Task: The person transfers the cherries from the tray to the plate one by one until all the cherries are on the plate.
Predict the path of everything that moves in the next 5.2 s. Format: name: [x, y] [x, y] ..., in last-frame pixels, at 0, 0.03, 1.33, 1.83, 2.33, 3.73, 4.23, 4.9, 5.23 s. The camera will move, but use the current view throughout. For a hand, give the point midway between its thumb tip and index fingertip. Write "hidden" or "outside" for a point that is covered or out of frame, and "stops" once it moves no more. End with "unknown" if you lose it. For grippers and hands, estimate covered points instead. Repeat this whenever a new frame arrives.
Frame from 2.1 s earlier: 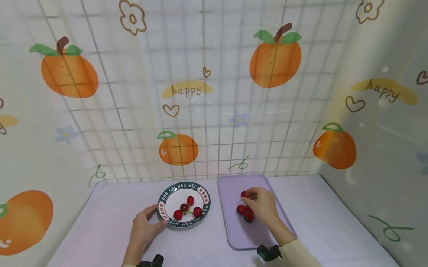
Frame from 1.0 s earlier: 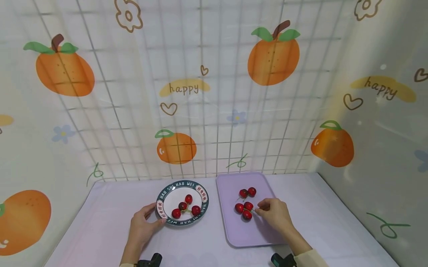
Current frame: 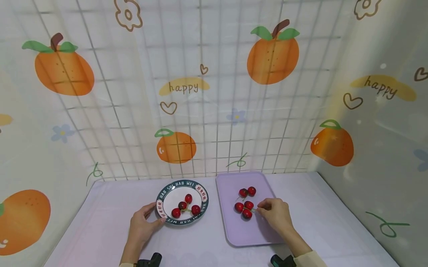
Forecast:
pair of red cherries joined by stems: [248, 210] [248, 210] [249, 199] [238, 193] [224, 192] [202, 196] [199, 198] stops
right hand: [270, 205] [270, 205] [267, 188] [255, 182] [241, 181] [218, 184] [215, 185] [217, 189] [220, 188]

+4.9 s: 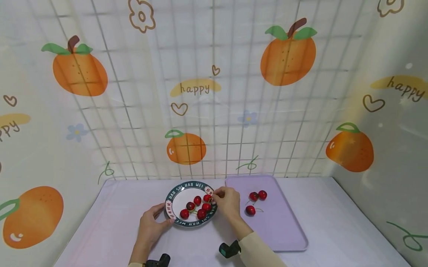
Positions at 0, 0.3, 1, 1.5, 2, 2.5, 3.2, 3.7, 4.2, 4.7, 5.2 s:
red cherry: [262, 195] [262, 195] [262, 195] [262, 195] [262, 195] [262, 195] [262, 195] [262, 194] [264, 192] [261, 187] [250, 184]
right hand: [227, 191] [230, 191] [247, 186] [266, 183] [278, 184] [279, 190] [275, 191] [276, 191] [277, 189] [274, 185] [263, 182]

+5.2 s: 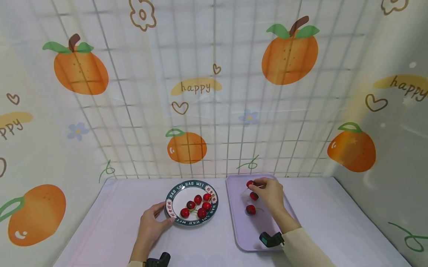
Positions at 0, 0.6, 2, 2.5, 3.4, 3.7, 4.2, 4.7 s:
red cherry: [251, 184] [231, 185] [201, 201] [199, 203] stops
right hand: [264, 182] [245, 183] [214, 196] [212, 198] [211, 200] [212, 200] [214, 198] [225, 193]

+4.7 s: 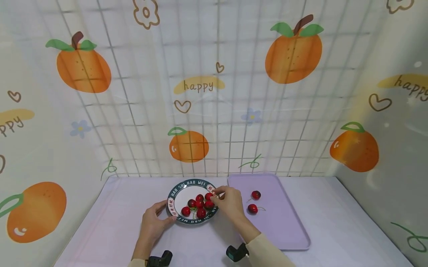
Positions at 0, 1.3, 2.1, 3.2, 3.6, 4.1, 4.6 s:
red cherry: [252, 209] [252, 209] [252, 209] [249, 202] [241, 196] [226, 192] [209, 191]
right hand: [226, 192] [263, 194] [265, 202] [261, 198] [253, 192] [239, 187] [222, 187]

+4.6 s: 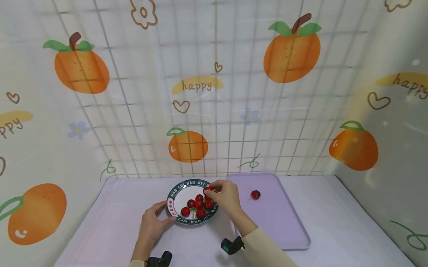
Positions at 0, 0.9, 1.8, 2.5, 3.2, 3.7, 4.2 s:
red cherry: [208, 191] [185, 198] [180, 204] stops
right hand: [221, 186] [198, 194] [193, 198] [192, 201] [212, 185] [242, 181] [265, 185]

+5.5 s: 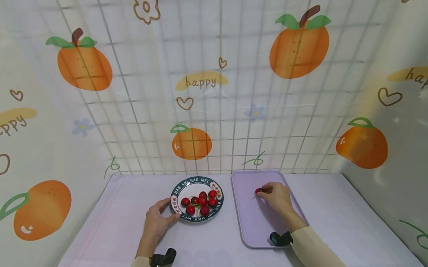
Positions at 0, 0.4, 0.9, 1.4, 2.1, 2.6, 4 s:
dark red cherry: [259, 192] [258, 192] [257, 190] [249, 182] [222, 176] [205, 180] [196, 193]
right hand: [272, 189] [270, 189] [268, 187] [260, 180] [235, 175] [217, 179] [208, 190]

